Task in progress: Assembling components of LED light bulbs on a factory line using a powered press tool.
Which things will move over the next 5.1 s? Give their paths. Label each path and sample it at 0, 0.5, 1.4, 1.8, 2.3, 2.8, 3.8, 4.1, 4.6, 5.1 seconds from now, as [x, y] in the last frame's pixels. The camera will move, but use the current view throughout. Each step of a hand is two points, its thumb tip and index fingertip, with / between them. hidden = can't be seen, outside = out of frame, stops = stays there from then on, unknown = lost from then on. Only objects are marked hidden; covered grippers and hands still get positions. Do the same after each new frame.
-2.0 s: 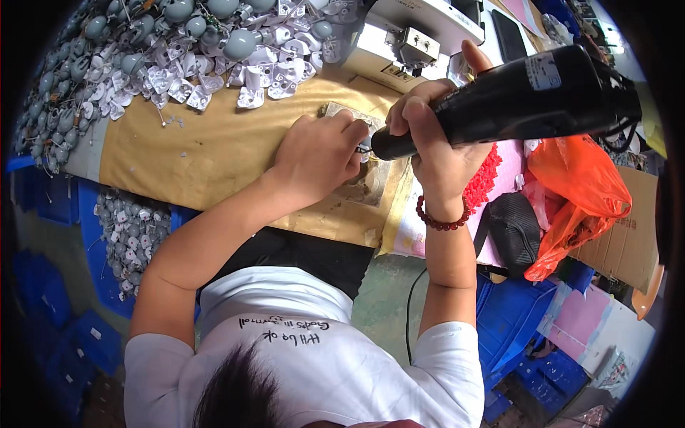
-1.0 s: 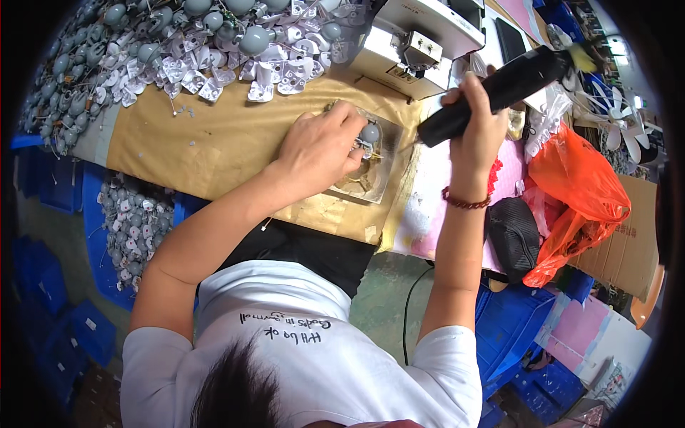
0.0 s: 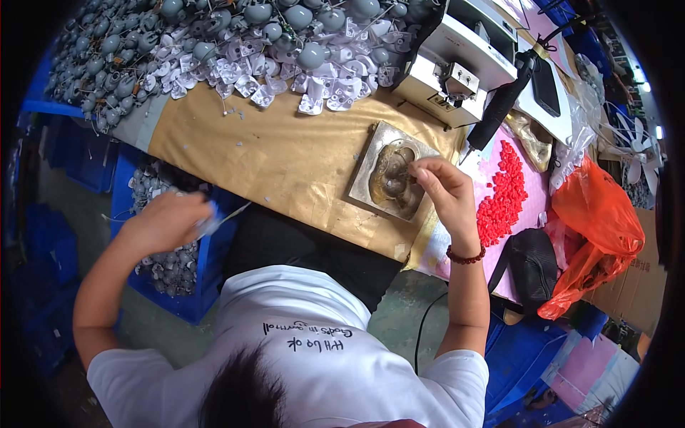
grey wired bulb pair: [310, 56] [310, 56] [310, 56] [306, 52] [283, 71] [365, 180] [378, 174] [382, 169] [384, 159] [384, 160]
left hand: [197, 231]/[210, 216] [301, 118]/[318, 106] [397, 182]/[411, 160] [306, 71]/[320, 36] [278, 80]/[299, 48] [351, 205]/[379, 216] [381, 186]/[387, 161] [379, 179]/[393, 156] [371, 181]/[397, 166] [372, 182]/[398, 167]
right hand: [418, 173]/[412, 169] [480, 193]/[480, 182] [411, 179]/[415, 172] [401, 185]/[399, 172] [420, 176]/[427, 160] [400, 193]/[400, 155] [408, 194]/[400, 174] [409, 196]/[402, 175] [441, 207]/[447, 179] [452, 173]/[451, 154]

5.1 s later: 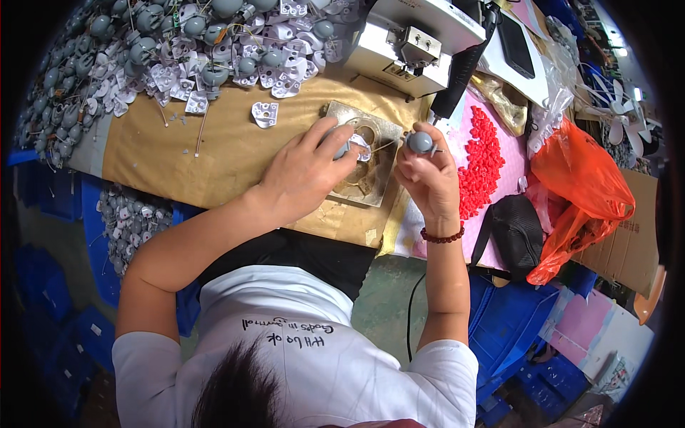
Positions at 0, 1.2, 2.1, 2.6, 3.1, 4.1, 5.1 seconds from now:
black electric screwdriver: [463, 66] [462, 68] [490, 46] [505, 103] [506, 140] [462, 64] [462, 64]
grey wired bulb pair: [338, 143] [367, 135] [368, 139] [366, 141] [364, 142] [367, 145] hidden
left hand: [329, 169]/[355, 149] [351, 154]/[358, 138] [355, 153]/[362, 132] [350, 154]/[359, 134] [349, 156]/[357, 138] [354, 159]/[361, 138] [260, 135]/[272, 118]
right hand: [417, 149]/[414, 127] [454, 57]/[463, 51] [433, 39]/[463, 1] [404, 99]/[462, 44] [386, 128]/[447, 70] [388, 130]/[392, 116] [466, 170]/[462, 164]

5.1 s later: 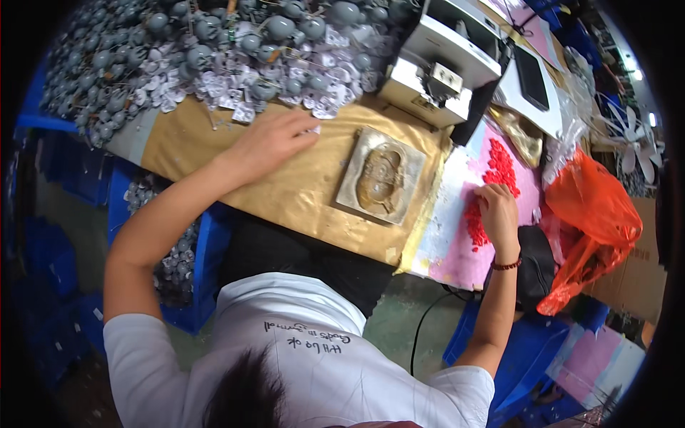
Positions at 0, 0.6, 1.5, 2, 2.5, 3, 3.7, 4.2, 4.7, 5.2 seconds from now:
grey wired bulb pair: hidden hidden hidden [345, 163] [348, 245] [358, 206] [351, 137] [425, 204] [409, 173] [395, 161]
white plastic bracket: [312, 128] [317, 162] [387, 171] [380, 154] [380, 154] [383, 169] [383, 160] [389, 171] stops
small red plastic piece: hidden [436, 176] [386, 173] [383, 171] [380, 169] hidden hidden hidden hidden hidden
left hand: [300, 150]/[312, 137] [314, 168]/[318, 154] [273, 80]/[269, 74] [355, 146]/[353, 150] [359, 241]/[359, 232] [360, 224]/[362, 189] [357, 177]/[381, 158] [360, 185]/[380, 166] [365, 188]/[377, 167] [365, 184]/[378, 164]
right hand: [482, 200]/[479, 194] [434, 182]/[436, 170] [387, 182]/[396, 169] [371, 160]/[373, 127] [405, 212]/[397, 199] [396, 189]/[387, 166] [399, 195]/[389, 174] [421, 211]/[425, 190] [411, 186]/[412, 155] [395, 175]/[404, 150]

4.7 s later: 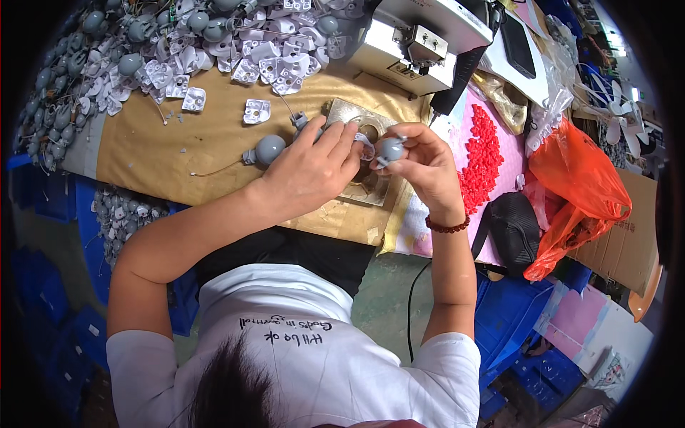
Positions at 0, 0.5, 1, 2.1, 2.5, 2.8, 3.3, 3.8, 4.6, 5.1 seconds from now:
black electric screwdriver: [463, 66] [463, 66] [463, 66] [506, 85] [513, 109] [517, 149] [505, 169] [485, 88] [469, 71] [469, 71]
grey wired bulb pair: [389, 149] [371, 135] [375, 134] [371, 134] [371, 139] [368, 139] [369, 138] [371, 141] [163, 212] hidden
white plastic bracket: [363, 146] [364, 151] [370, 152] [367, 152] [368, 154] [367, 155] [366, 156] [364, 157] [171, 215] hidden
left hand: [339, 168]/[351, 144] [339, 164]/[352, 141] [356, 152]/[365, 135] [356, 156]/[360, 132] [356, 151]/[363, 133] [353, 152]/[361, 134] [356, 153]/[364, 132] [358, 157]/[369, 134] [160, 218]/[171, 189] [184, 116]/[191, 95]
right hand: [391, 164]/[392, 128] [372, 151]/[380, 121] [465, 65]/[482, 57] [429, 78]/[478, 26] [417, 104]/[478, 46] [389, 133]/[468, 65] [387, 143]/[457, 91] [481, 96]/[493, 86] [420, 118]/[402, 107] [429, 170]/[429, 162]

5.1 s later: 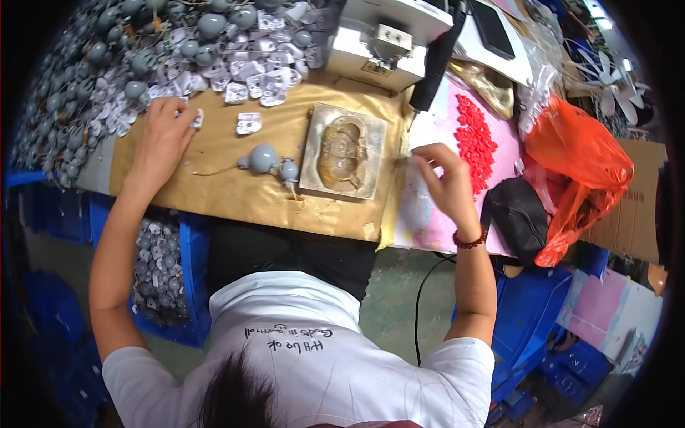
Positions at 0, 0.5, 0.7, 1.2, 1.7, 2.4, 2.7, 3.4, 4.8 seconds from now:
grey wired bulb pair: [263, 158] [263, 158] [263, 158] [266, 159] [264, 191] [313, 185] [320, 178] [318, 132] [384, 141]
white plastic bracket: [195, 119] [349, 164] [352, 149] [345, 143] stops
small red plastic piece: hidden hidden [459, 146] [413, 144] [341, 145] [341, 145] hidden hidden hidden
left hand: [188, 131]/[193, 112] [340, 170]/[349, 153] [343, 161]/[354, 136] [260, 182]/[271, 144] [262, 211]/[273, 217] [325, 201]/[321, 173] [334, 193]/[331, 166] [321, 168]/[335, 138] [334, 162]/[343, 150]
right hand: [417, 162]/[417, 154] [463, 148]/[466, 147] [454, 147]/[457, 145] [354, 159]/[349, 148] [357, 169]/[372, 113] [357, 162]/[356, 153] [353, 156]/[348, 146] [369, 173]/[351, 144] [390, 158]/[393, 133]

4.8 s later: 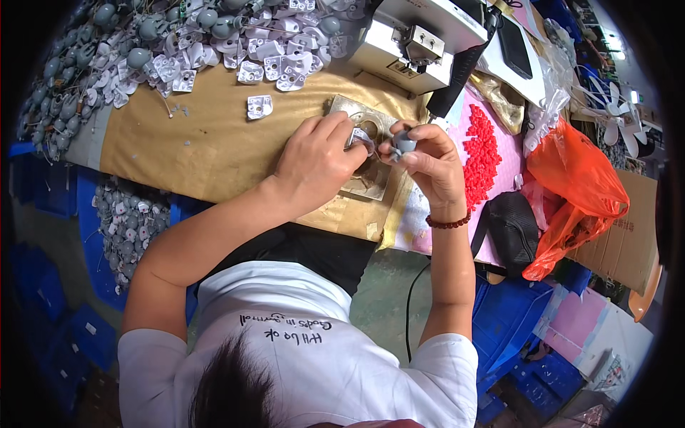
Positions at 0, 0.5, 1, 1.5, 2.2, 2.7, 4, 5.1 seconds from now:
black electric screwdriver: [461, 68] [461, 68] [461, 68] [461, 68] [461, 68] [544, 87] [504, 115] [480, 65]
grey wired bulb pair: [402, 143] [386, 137] [382, 118] [370, 134] [371, 130] [369, 131] [365, 135] [371, 138]
left hand: [346, 158]/[357, 146] [347, 157]/[356, 147] [345, 155]/[350, 150] [344, 158]/[351, 148] [353, 146]/[366, 125] [353, 150]/[363, 130] [354, 148]/[361, 130] [355, 155]/[366, 134]
right hand: [406, 162]/[413, 137] [385, 154]/[381, 132] [384, 135]/[380, 114] [372, 145]/[363, 132] [410, 117]/[429, 90] [521, 57]/[549, 59] [407, 104]/[455, 61] [411, 122]/[425, 103]

